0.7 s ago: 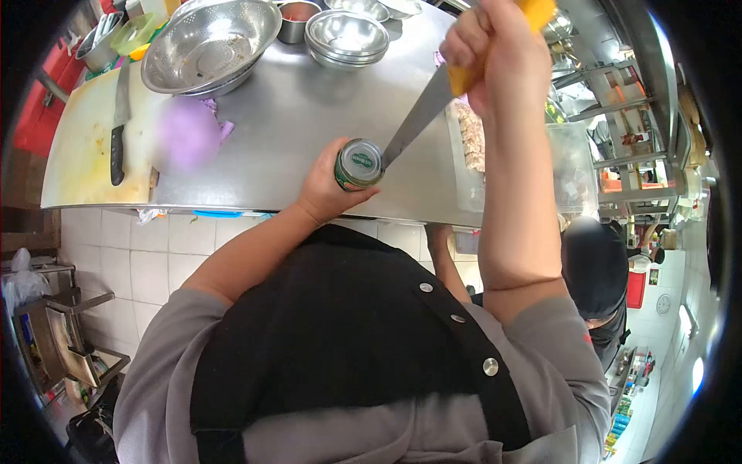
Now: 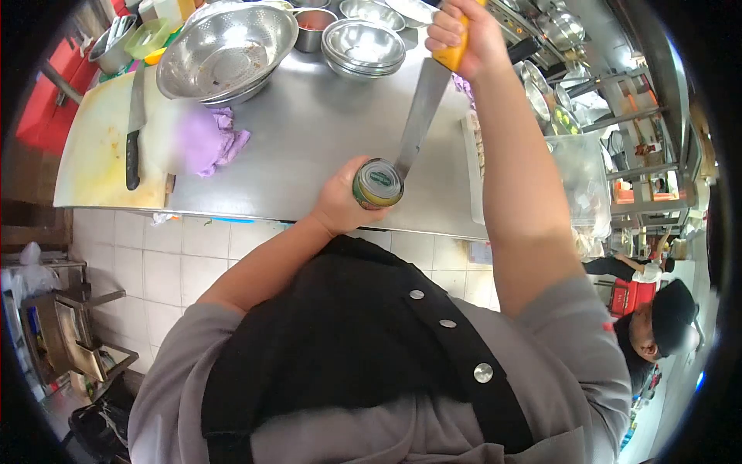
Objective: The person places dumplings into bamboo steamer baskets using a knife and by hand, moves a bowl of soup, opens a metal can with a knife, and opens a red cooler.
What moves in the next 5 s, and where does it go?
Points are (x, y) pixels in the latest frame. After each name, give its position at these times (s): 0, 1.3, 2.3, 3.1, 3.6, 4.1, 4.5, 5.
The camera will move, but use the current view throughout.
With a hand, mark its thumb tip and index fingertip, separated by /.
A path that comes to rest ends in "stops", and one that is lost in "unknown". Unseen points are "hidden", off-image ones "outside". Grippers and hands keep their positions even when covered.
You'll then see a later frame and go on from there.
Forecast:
green and yellow metal can: (377, 186) (404, 169) (404, 169) (395, 173) (403, 176) (391, 171) (391, 151) (378, 148)
yellow-handled knife: (436, 70) outside (133, 120) (139, 112) stops
left hand: (388, 207)/(371, 160) (369, 192)/(362, 154) (133, 136)/(132, 142) (398, 185)/(423, 155) (410, 170)/(429, 139) (363, 113)/(347, 100) (273, 214)/(274, 191) (88, 331)/(92, 327)

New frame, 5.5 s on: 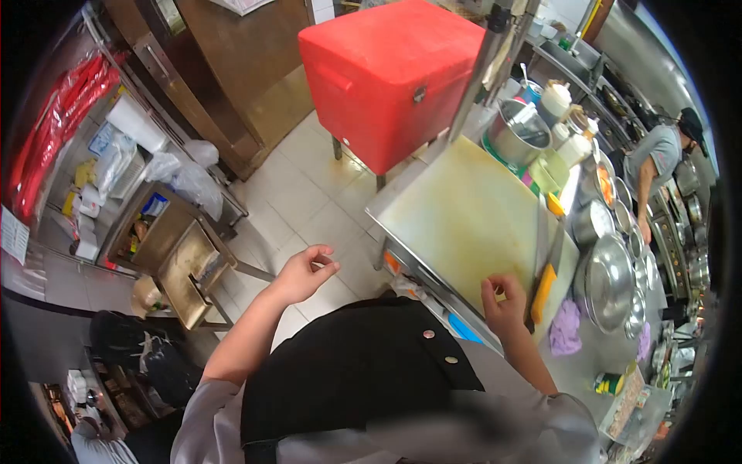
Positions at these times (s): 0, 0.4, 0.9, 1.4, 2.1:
red cooler lid: (394, 49) (394, 49) (387, 33) (380, 13) outside
left hand: (335, 266)/(329, 252) (296, 130)/(296, 138) (305, 35)/(314, 55) (303, 3)/(317, 17) outside
right hand: (484, 285)/(488, 287) (460, 209)/(465, 207) (429, 209)/(439, 205) (432, 207)/(440, 205) (439, 2)/outside

